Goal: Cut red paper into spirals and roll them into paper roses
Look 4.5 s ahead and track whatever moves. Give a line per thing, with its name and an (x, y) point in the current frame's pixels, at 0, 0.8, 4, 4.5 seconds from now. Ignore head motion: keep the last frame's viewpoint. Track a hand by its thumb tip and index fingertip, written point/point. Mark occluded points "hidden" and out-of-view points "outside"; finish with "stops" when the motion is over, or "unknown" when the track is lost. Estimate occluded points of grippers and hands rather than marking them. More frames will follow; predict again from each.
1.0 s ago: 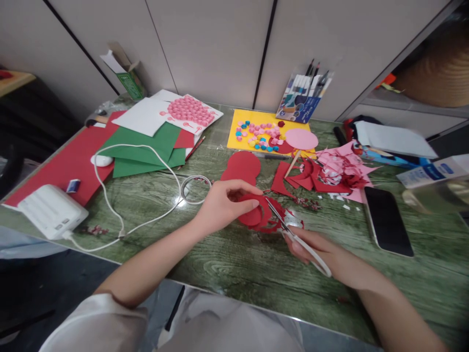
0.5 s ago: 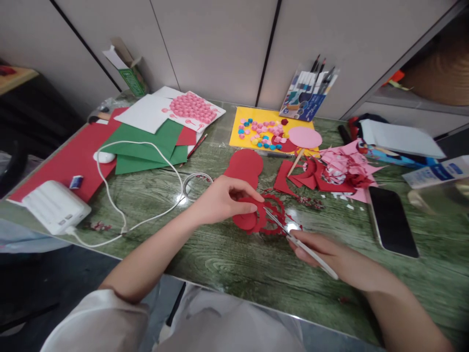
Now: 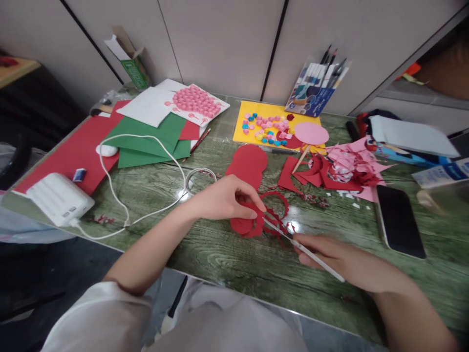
white-handled scissors: (299, 245) (299, 248) (322, 232) (326, 237)
red paper circle with spiral strip: (250, 218) (249, 218) (259, 191) (243, 178)
left hand: (258, 216)/(265, 213) (258, 219)/(264, 215) (251, 185)/(257, 174) (240, 163)/(239, 153)
right hand: (296, 257)/(294, 259) (297, 258)/(292, 258) (336, 247)/(336, 244) (424, 233)/(445, 234)

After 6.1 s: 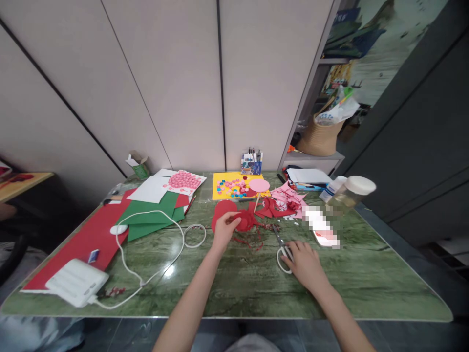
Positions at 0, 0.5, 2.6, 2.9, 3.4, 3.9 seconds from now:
white-handled scissors: (283, 248) (292, 247) (349, 227) (345, 224) (340, 219) (335, 216)
right hand: (286, 253)/(287, 248) (293, 249)/(292, 241) (342, 223)/(342, 220) unknown

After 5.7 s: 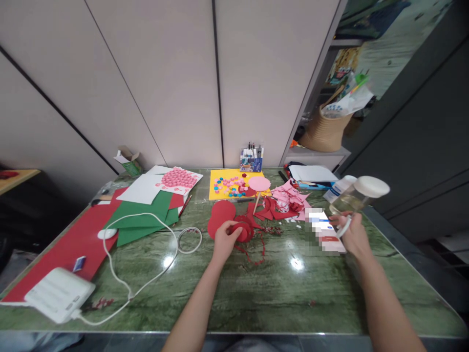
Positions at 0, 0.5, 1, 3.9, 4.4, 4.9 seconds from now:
white-handled scissors: (349, 222) (348, 224) (346, 224) (341, 224) (320, 225) (296, 226)

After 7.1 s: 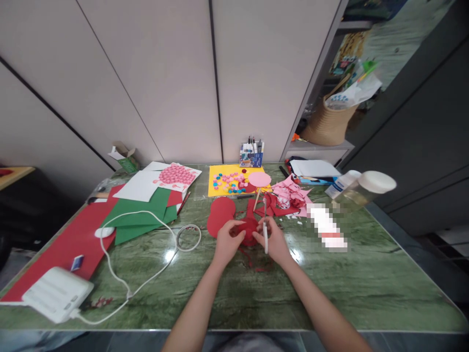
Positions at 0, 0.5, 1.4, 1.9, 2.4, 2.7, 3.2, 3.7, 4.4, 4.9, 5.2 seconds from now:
white-handled scissors: (265, 227) (262, 229) (268, 228) (270, 226) (262, 232) (265, 243) (256, 248) stops
red paper circle with spiral strip: (248, 232) (247, 231) (250, 230) (248, 230) (246, 237) (229, 227) (224, 228) (225, 229) (228, 231) (228, 233) (228, 234)
left hand: (244, 232)/(245, 225) (242, 232)/(245, 225) (245, 229)/(243, 223) (242, 227)/(239, 221) (247, 231)/(246, 231) (226, 218)/(227, 221) (221, 217)/(221, 223) (222, 218)/(221, 223) (227, 220)/(226, 225) (231, 222)/(231, 227) (231, 222)/(230, 228)
right hand: (255, 233)/(260, 225) (254, 237)/(257, 228) (254, 232)/(262, 225) (257, 229)/(262, 225) (253, 235)/(257, 230) (256, 242)/(255, 238) (251, 252)/(250, 255) (252, 253)/(251, 258) (251, 251)/(249, 255) (251, 254)/(250, 259) (251, 255)/(251, 260)

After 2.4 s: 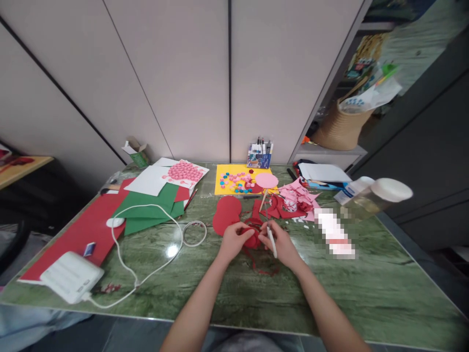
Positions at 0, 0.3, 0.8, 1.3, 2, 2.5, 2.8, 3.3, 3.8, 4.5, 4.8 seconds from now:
white-handled scissors: (269, 233) (272, 243) (263, 248) (262, 248) (262, 248) (261, 249) stops
red paper circle with spiral strip: (252, 236) (235, 225) (231, 225) (232, 226) (235, 229) (235, 231) stops
left hand: (253, 230)/(252, 230) (234, 216)/(234, 219) (228, 215)/(228, 220) (229, 215)/(229, 221) (235, 218)/(233, 223) (238, 220)/(238, 226) (238, 220)/(237, 227) stops
right hand: (260, 234)/(264, 230) (263, 241)/(261, 237) (257, 251)/(256, 255) (259, 253)/(256, 257) (257, 250)/(255, 255) (257, 253)/(256, 258) (257, 254)/(257, 259) (256, 254)/(257, 260) (255, 256)/(256, 261) stops

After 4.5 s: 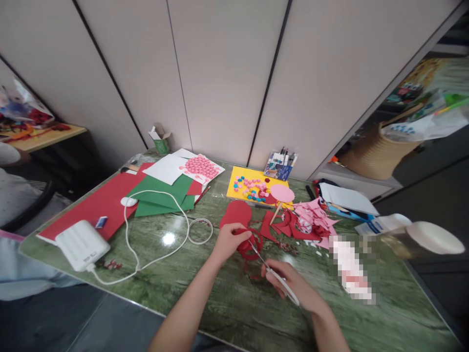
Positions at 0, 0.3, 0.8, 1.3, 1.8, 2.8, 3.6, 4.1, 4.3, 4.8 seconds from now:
right hand: (264, 274)/(264, 281) (265, 275)/(265, 282) (266, 275)/(266, 282) (268, 272)/(264, 276) (275, 266)/(263, 269) (271, 263)/(260, 264) (269, 263)/(261, 264) (268, 262)/(260, 265) (268, 262)/(260, 265) (268, 265)/(262, 268)

